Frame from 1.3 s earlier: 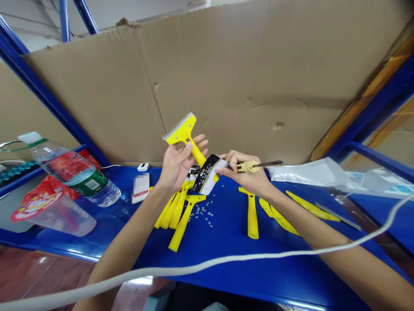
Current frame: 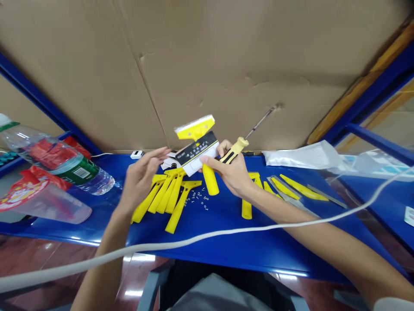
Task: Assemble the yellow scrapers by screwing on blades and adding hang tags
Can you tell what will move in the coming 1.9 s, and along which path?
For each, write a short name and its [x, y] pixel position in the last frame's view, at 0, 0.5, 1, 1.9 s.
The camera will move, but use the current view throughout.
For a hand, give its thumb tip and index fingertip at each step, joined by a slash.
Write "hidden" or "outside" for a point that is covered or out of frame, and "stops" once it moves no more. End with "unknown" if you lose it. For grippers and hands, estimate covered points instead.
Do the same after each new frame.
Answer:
yellow scraper with blade: [203, 152] [223, 126] [225, 127] [244, 179]
black and white hang tag: [197, 154] [218, 131] [220, 128] [230, 155]
yellow-handled screwdriver: [243, 143] [275, 132] [278, 139] [270, 150]
left hand: [157, 158]/[166, 150] [129, 193]/[132, 186] [132, 186]/[135, 180] [128, 190]/[131, 185]
right hand: [203, 160]/[223, 157] [221, 139]/[243, 143] [224, 135]/[245, 141] [231, 155]/[249, 160]

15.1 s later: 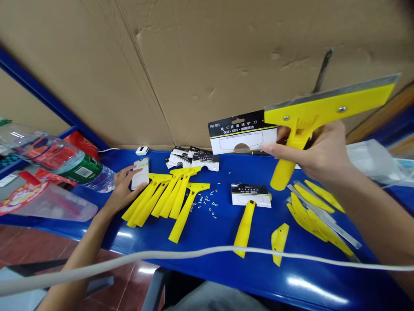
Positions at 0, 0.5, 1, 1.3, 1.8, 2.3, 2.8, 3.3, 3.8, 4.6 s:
yellow-handled screwdriver: [318, 85] [311, 90] [306, 92] [307, 93] [290, 143] [289, 145] [297, 144] stops
yellow scraper with blade: [298, 138] [294, 139] [291, 140] [292, 140] [283, 152] [282, 154] [287, 155] [288, 156] [293, 161] [293, 165]
left hand: [144, 181]/[142, 170] [144, 182]/[147, 175] [144, 182]/[147, 175] [144, 182]/[147, 174] [144, 182]/[147, 175] [144, 182]/[147, 175] [144, 182]/[147, 175] [144, 182]/[148, 175] [144, 183]/[147, 175] [144, 180]/[145, 170]
right hand: [259, 150]/[278, 137] [257, 153]/[278, 139] [255, 154]/[275, 141] [255, 154]/[275, 142] [262, 150]/[273, 150] [263, 153]/[269, 150] [266, 153]/[275, 150] [265, 151]/[273, 151] [267, 155]/[273, 150] [269, 152]/[271, 151]

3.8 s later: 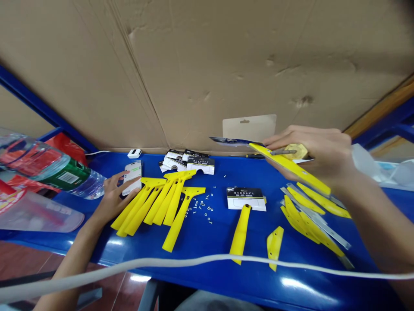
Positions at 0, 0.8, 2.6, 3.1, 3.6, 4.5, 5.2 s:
yellow-handled screwdriver: [294, 152] [294, 153] [287, 146] [291, 190] [292, 161] [297, 87] [291, 91]
yellow scraper with blade: [289, 168] [289, 171] [287, 181] [275, 201] [277, 178] [282, 126] [279, 129]
black and white hang tag: [245, 136] [247, 137] [244, 176] [253, 158] [243, 151] [225, 137] [222, 144]
left hand: [136, 188]/[140, 179] [136, 185]/[138, 174] [127, 194]/[132, 193] unknown
right hand: [264, 161]/[269, 156] [265, 157]/[267, 157] [261, 180]/[269, 178] [267, 181]/[263, 181] unknown

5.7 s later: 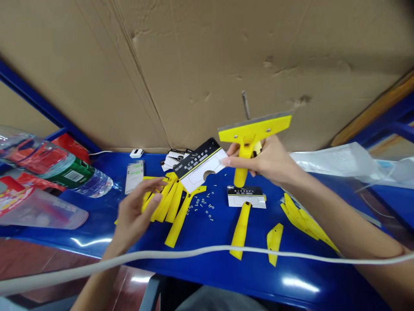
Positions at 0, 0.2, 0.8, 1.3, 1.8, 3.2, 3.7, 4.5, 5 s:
yellow-handled screwdriver: [249, 118] [227, 139] [264, 123] [244, 135] [239, 131] [278, 125] [266, 137] [259, 136] [256, 144]
yellow scraper with blade: [246, 150] [230, 164] [252, 134] [231, 151] [223, 159] [221, 174] [218, 184] [212, 183] [211, 186]
black and white hang tag: [201, 165] [190, 180] [207, 187] [196, 178] [195, 179] [225, 169] [222, 168] [217, 160] [216, 160]
left hand: [159, 193]/[160, 183] [191, 193]/[189, 180] [211, 203]/[210, 186] [203, 190]/[193, 182] [201, 191]/[177, 171] [228, 181]/[226, 176] [232, 184]/[229, 182] [215, 179]/[215, 179] [214, 178]/[214, 173]
right hand: [221, 163]/[229, 157] [209, 177]/[217, 171] [249, 122]/[242, 137] [228, 145]/[226, 150] [222, 155]/[220, 153] [237, 156]/[266, 138] [229, 171]/[260, 151] [225, 174]/[241, 155] [226, 163]/[237, 155]

